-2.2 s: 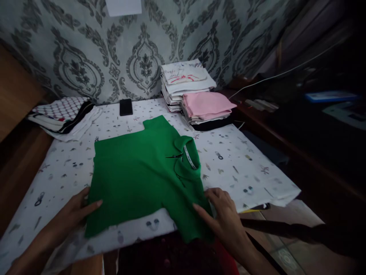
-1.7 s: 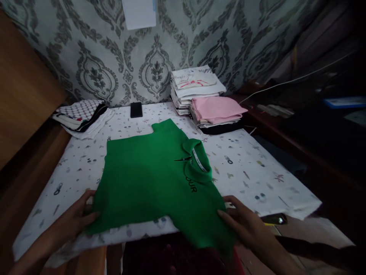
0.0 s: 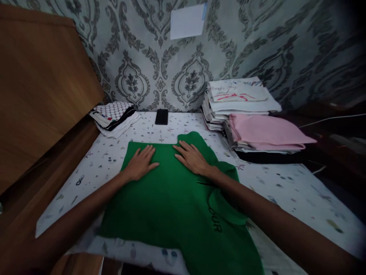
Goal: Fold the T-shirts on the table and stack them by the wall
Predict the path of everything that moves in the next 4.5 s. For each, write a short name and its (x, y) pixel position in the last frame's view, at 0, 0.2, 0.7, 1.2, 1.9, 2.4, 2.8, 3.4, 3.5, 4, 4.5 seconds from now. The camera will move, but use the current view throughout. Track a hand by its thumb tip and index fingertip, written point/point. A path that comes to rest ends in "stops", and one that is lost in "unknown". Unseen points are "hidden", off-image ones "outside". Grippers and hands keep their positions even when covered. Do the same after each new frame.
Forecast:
green polo shirt: (174, 195) (172, 188) (175, 196) (177, 201) (173, 197) (171, 193) (171, 191) (169, 197) (170, 199) (168, 199) (166, 207)
left hand: (158, 162)/(156, 149) (136, 160)/(134, 148) (143, 197)/(147, 176) (155, 225)/(165, 200) (204, 226)/(210, 208) (257, 225)/(245, 215) (253, 226)/(248, 223) (165, 149)/(166, 143) (150, 145)/(151, 139) (138, 147)/(139, 147) (130, 161)/(134, 159)
right hand: (175, 155)/(172, 146) (176, 155)/(173, 147) outside/(112, 265) (239, 240)/(225, 226) (241, 194)/(238, 196) (233, 167)/(233, 168) (234, 163)/(230, 163) (206, 139)/(206, 137) (200, 136)/(202, 134) (211, 140)/(207, 135) (218, 190)/(210, 187)

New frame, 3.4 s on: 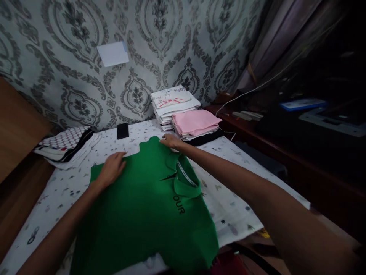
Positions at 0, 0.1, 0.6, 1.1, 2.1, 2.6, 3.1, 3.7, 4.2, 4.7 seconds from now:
green polo shirt: (143, 205) (146, 207) (139, 206) (137, 216) (144, 212) (148, 208) (140, 209) (140, 210) (135, 197) (136, 199)
left hand: (126, 162)/(127, 156) (113, 163)/(113, 157) (99, 169)/(101, 169) (92, 187)/(98, 183) (89, 183)/(93, 183) (115, 180)/(113, 167) (118, 247)/(128, 224) (94, 261)/(105, 251) (94, 234)/(98, 222) (89, 231)/(91, 221)
right hand: (160, 142)/(161, 140) (156, 140)/(157, 138) (159, 141)/(156, 138) (173, 179)/(168, 179) (161, 182)/(165, 181) (151, 174)/(150, 159) (196, 210)/(184, 207) (206, 244)/(197, 245) (186, 187)/(184, 182) (198, 203)/(193, 186)

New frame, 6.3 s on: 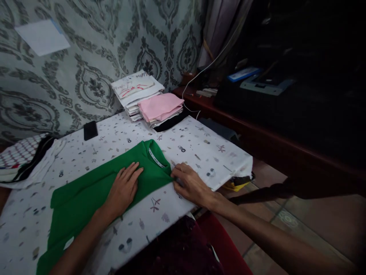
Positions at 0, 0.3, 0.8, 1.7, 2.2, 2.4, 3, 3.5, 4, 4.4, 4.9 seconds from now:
left hand: (135, 180)/(143, 170) (133, 172)/(135, 164) (132, 179)/(134, 169) (70, 198)/(70, 185) (42, 246)/(45, 241) (41, 258)/(41, 253) (44, 242)/(57, 234) (53, 224)/(62, 215) (49, 246)/(52, 242) (41, 248)/(41, 253) (46, 241)/(52, 234)
right hand: (177, 181)/(172, 181) (168, 180)/(166, 178) (169, 179)/(166, 175) (108, 182)/(107, 167) (111, 181)/(113, 168) stops

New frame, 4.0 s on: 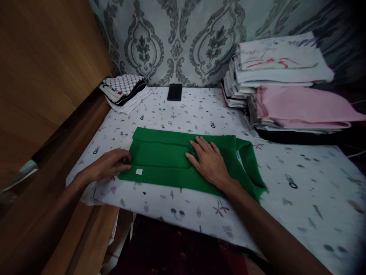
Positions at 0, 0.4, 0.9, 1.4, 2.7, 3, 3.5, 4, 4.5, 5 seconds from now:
green polo shirt: (186, 162) (187, 162) (187, 161) (186, 161) (195, 161) (209, 165) (208, 164) (206, 164) (206, 164) (211, 163)
left hand: (132, 166)/(131, 163) (130, 164)/(127, 166) (131, 161)/(132, 158) (156, 151)/(154, 135) unknown
right hand: (187, 153)/(189, 142) (187, 153)/(189, 142) (187, 153)/(189, 142) (184, 155)/(186, 141) (159, 170)/(161, 169) (182, 181)/(187, 177) (184, 176)/(182, 169) (185, 178)/(186, 167) (189, 180)/(187, 168) (203, 183)/(199, 171)

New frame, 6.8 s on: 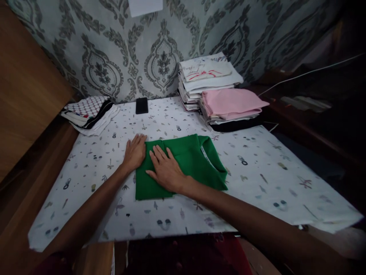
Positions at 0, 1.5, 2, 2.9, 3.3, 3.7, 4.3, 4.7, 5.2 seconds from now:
green polo shirt: (178, 167) (202, 165) (204, 163) (207, 159) (208, 164) (199, 163) stops
left hand: (144, 145)/(147, 137) (209, 154)/(200, 142) (223, 145)/(209, 139) (210, 189)/(217, 188) (201, 156)/(201, 152) (186, 132)/(182, 136) (190, 152)/(184, 155) (183, 189)/(185, 184) (194, 190)/(193, 185)

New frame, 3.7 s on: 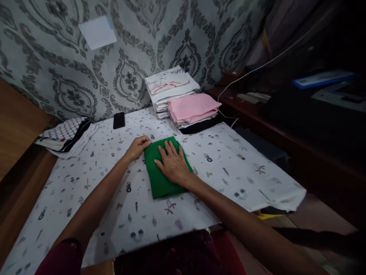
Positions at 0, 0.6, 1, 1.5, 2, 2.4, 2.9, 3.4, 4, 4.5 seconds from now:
green polo shirt: (167, 168) (166, 168) (166, 167) (166, 168) (169, 167) (171, 172) (159, 165) (157, 168) (160, 168) (158, 170)
left hand: (152, 142)/(150, 145) (151, 160)/(149, 163) (152, 196)/(154, 191) (157, 195)/(158, 190) (191, 189)/(187, 168) (155, 177)/(151, 165) (138, 164)/(140, 152) (163, 166)/(156, 150) (142, 165)/(137, 155) unknown
right hand: (155, 159)/(158, 147) (154, 159)/(158, 146) (154, 159)/(158, 146) (157, 157)/(161, 145) (164, 147)/(164, 138) (163, 148)/(163, 143) (176, 148)/(180, 149) (160, 149)/(157, 142) (172, 147)/(175, 144) (172, 153)/(177, 146)

